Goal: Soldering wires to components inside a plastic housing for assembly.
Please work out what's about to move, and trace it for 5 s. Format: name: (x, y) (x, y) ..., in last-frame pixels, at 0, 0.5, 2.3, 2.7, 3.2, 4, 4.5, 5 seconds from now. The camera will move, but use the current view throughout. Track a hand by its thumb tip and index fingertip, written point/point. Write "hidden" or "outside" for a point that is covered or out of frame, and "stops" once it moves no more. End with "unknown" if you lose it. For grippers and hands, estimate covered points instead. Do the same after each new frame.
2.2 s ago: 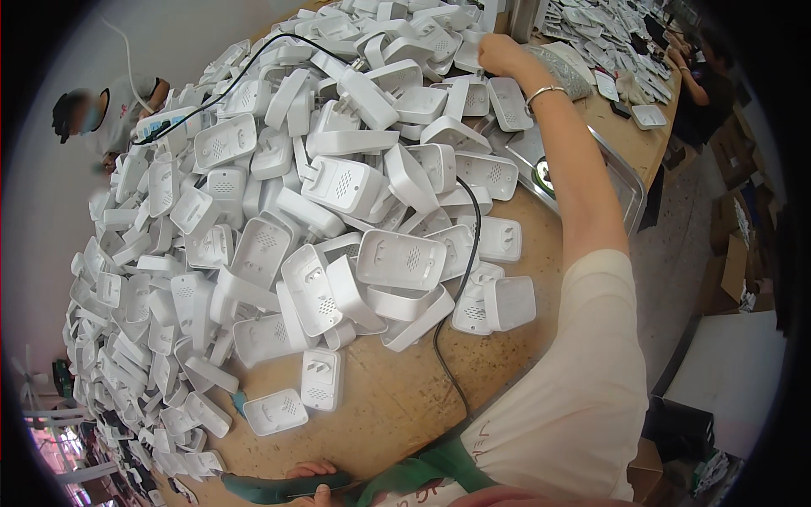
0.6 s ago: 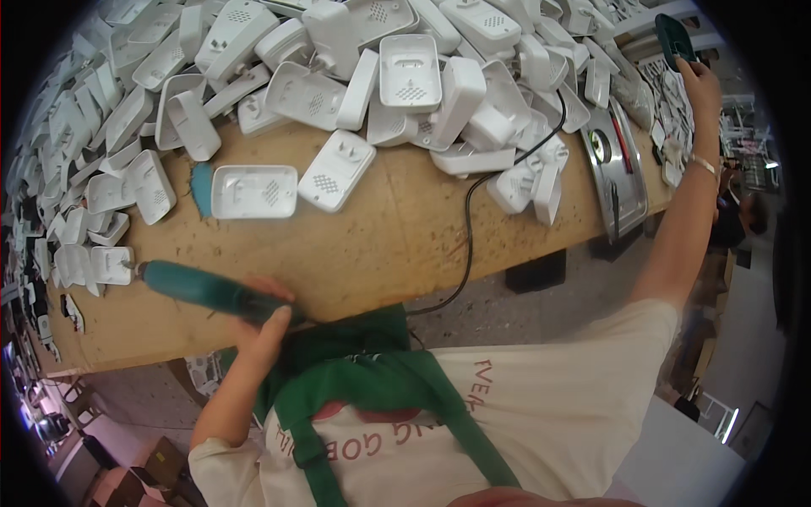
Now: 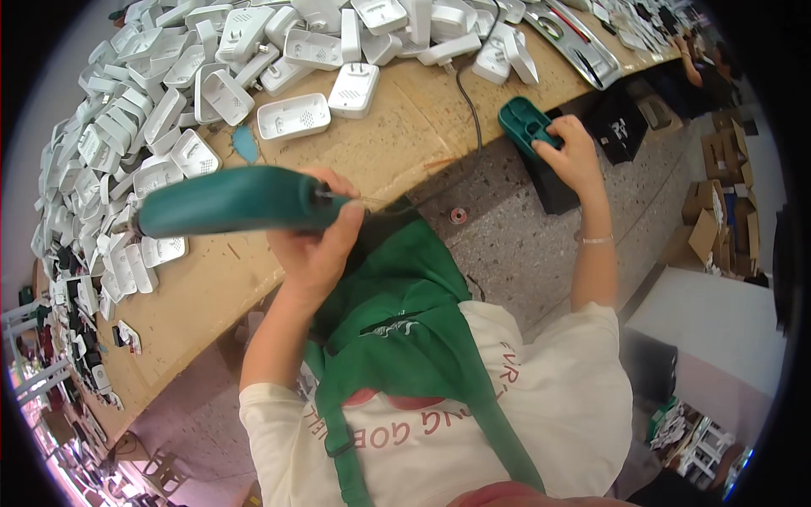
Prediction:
teal soldering gun: (228, 203) (266, 257) (162, 230) (389, 159) (382, 167) (279, 147) (251, 167) (277, 178)
dark teal plastic shell: (527, 127) (455, 102) (440, 80) stops
white plastic housing: (163, 248) (163, 248) (163, 248) (163, 248) (163, 248) (170, 241) (222, 218) (222, 218)
left hand: (363, 212)/(329, 190) (389, 240)/(347, 205) (246, 175)/(228, 163) (425, 208)/(376, 208) (375, 266)/(347, 214) (150, 235)/(140, 224) (166, 254)/(159, 241) (124, 350)/(118, 341)
right hand: (540, 144)/(552, 135) (488, 102)/(495, 87) (667, 246)/(666, 238) (477, 358)/(468, 316) (357, 246)/(342, 156) (295, 204)/(263, 170) (248, 211)/(242, 168) (266, 227)/(259, 175)

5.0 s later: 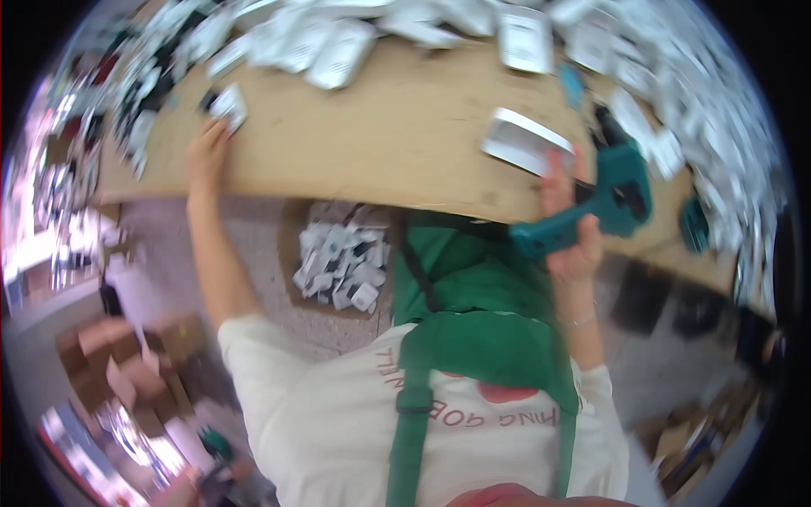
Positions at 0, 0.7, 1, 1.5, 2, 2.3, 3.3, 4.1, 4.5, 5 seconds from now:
teal soldering gun: (618, 193) (705, 360) (717, 412) (646, 245) (620, 176) (633, 172) (620, 161) (635, 271) (605, 249) (604, 247)
white cover with wired circuit board: (228, 109) (419, 171) (441, 176) (464, 184) (494, 197) (507, 199) (508, 185) (517, 190) stops
left hand: (222, 135)/(223, 122) (424, 192)/(442, 183) (455, 208)/(479, 201) (473, 183)/(482, 170) (509, 180)/(514, 170) (519, 184)/(526, 177) (522, 152)/(518, 146) (520, 142)/(518, 141) (525, 141)/(525, 130) (525, 132)/(527, 124)
right hand: (594, 219)/(581, 155) (679, 364)/(698, 314) (695, 414)/(722, 369) (623, 276)/(623, 198) (603, 205)/(587, 146) (617, 204)/(594, 144) (604, 192)/(578, 137) (589, 296)/(602, 270) (567, 283)/(599, 233) (563, 279)/(599, 234)

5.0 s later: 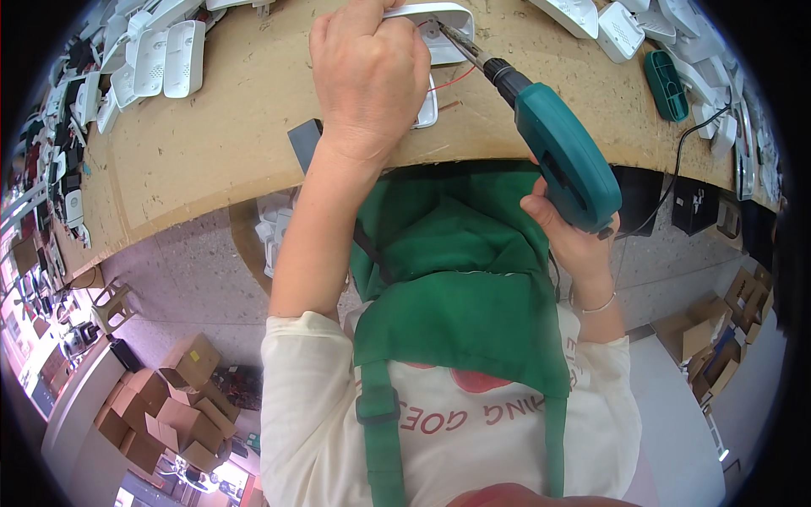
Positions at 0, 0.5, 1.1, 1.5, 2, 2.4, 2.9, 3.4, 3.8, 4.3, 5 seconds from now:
teal soldering gun: (566, 155) (566, 148) (564, 147) (561, 149) (558, 152) (561, 148) (577, 155) (574, 146) (574, 150) (657, 174) (574, 64)
left hand: (412, 34)/(411, 24) (410, 30)/(409, 20) (408, 29)/(405, 20) (407, 29)/(403, 20) (408, 28)/(405, 19) (409, 26)/(406, 18) (412, 28)/(406, 20) (410, 25)/(406, 18) (410, 26)/(406, 19) (409, 24)/(406, 15) (417, 52)/(414, 35)
right hand: (520, 205)/(554, 139) (517, 199)/(548, 140) (516, 201)/(550, 136) (515, 202)/(551, 136) (515, 205)/(547, 137) (517, 204)/(547, 135) (524, 209)/(546, 158) (521, 202)/(539, 157) (523, 205)/(542, 159) (606, 232)/(606, 127) (590, 98)/(502, 46)

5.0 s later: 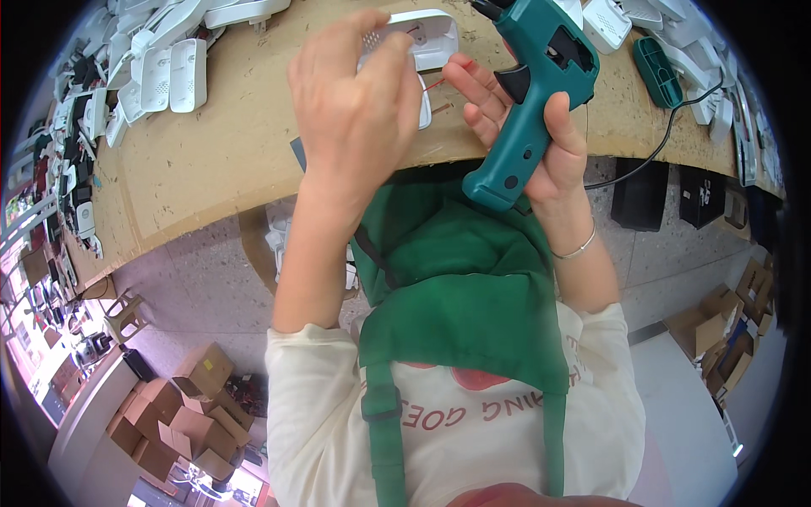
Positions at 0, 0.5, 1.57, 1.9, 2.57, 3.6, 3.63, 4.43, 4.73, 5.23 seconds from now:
teal soldering gun: (550, 61) (552, 59) (629, 173) (590, 162) (570, 141) (555, 131) (556, 131) (563, 133) (562, 132) (556, 130)
white cover with wired circuit board: (421, 104) (421, 104) (421, 104) (401, 102) stops
left hand: (406, 63)/(402, 47) (413, 76)/(412, 68) (396, 50)/(391, 41) (398, 46)/(395, 43) (406, 37)/(403, 31) (402, 37)/(396, 34) stops
right hand: (565, 91)/(484, 50) (562, 87)/(486, 45) (590, 225)/(597, 150) (546, 211)/(560, 174) (523, 201)/(541, 152) (518, 190)/(543, 133) (518, 190)/(543, 131) (523, 194)/(546, 152) (523, 193)/(543, 153) (518, 188)/(542, 145)

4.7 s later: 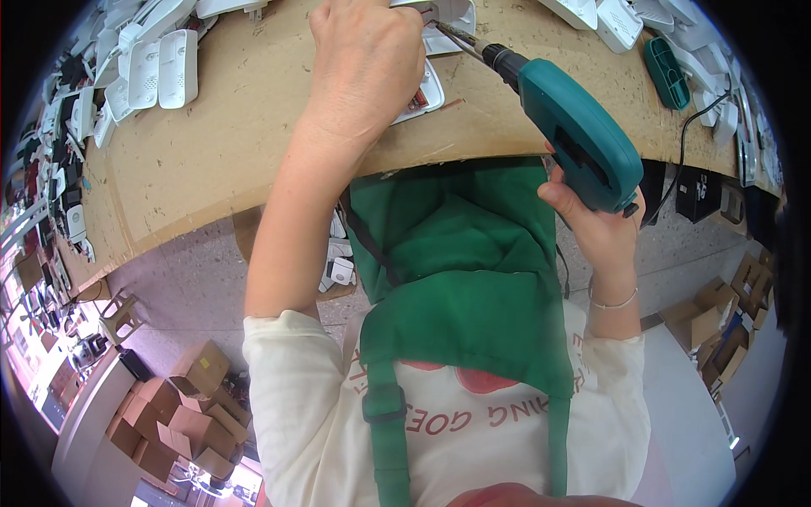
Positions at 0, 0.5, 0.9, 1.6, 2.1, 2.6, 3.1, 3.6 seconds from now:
teal soldering gun: (579, 133) (573, 131) (577, 136) (574, 134) (619, 168) (659, 168) (652, 154) (683, 145)
white plastic housing: (431, 23) (430, 24) (429, 24) (431, 24) (429, 24) (389, 17) (204, 241) hidden
white cover with wired circuit board: (421, 95) (421, 95) (421, 95) (421, 95) (421, 95) (382, 103) (247, 258) hidden
left hand: (418, 24)/(410, 22) (413, 26)/(409, 22) (410, 27)/(406, 24) (411, 28)/(408, 23) (414, 27)/(411, 24) (373, 33)/(370, 29) (212, 246)/(207, 233) (250, 152)/(247, 127)
right hand: (538, 194)/(558, 153) (533, 188)/(558, 145) (537, 195)/(561, 151) (533, 193)/(560, 141) (562, 217)/(582, 169) (615, 222)/(627, 136) (619, 205)/(626, 126) (666, 206)/(645, 120)

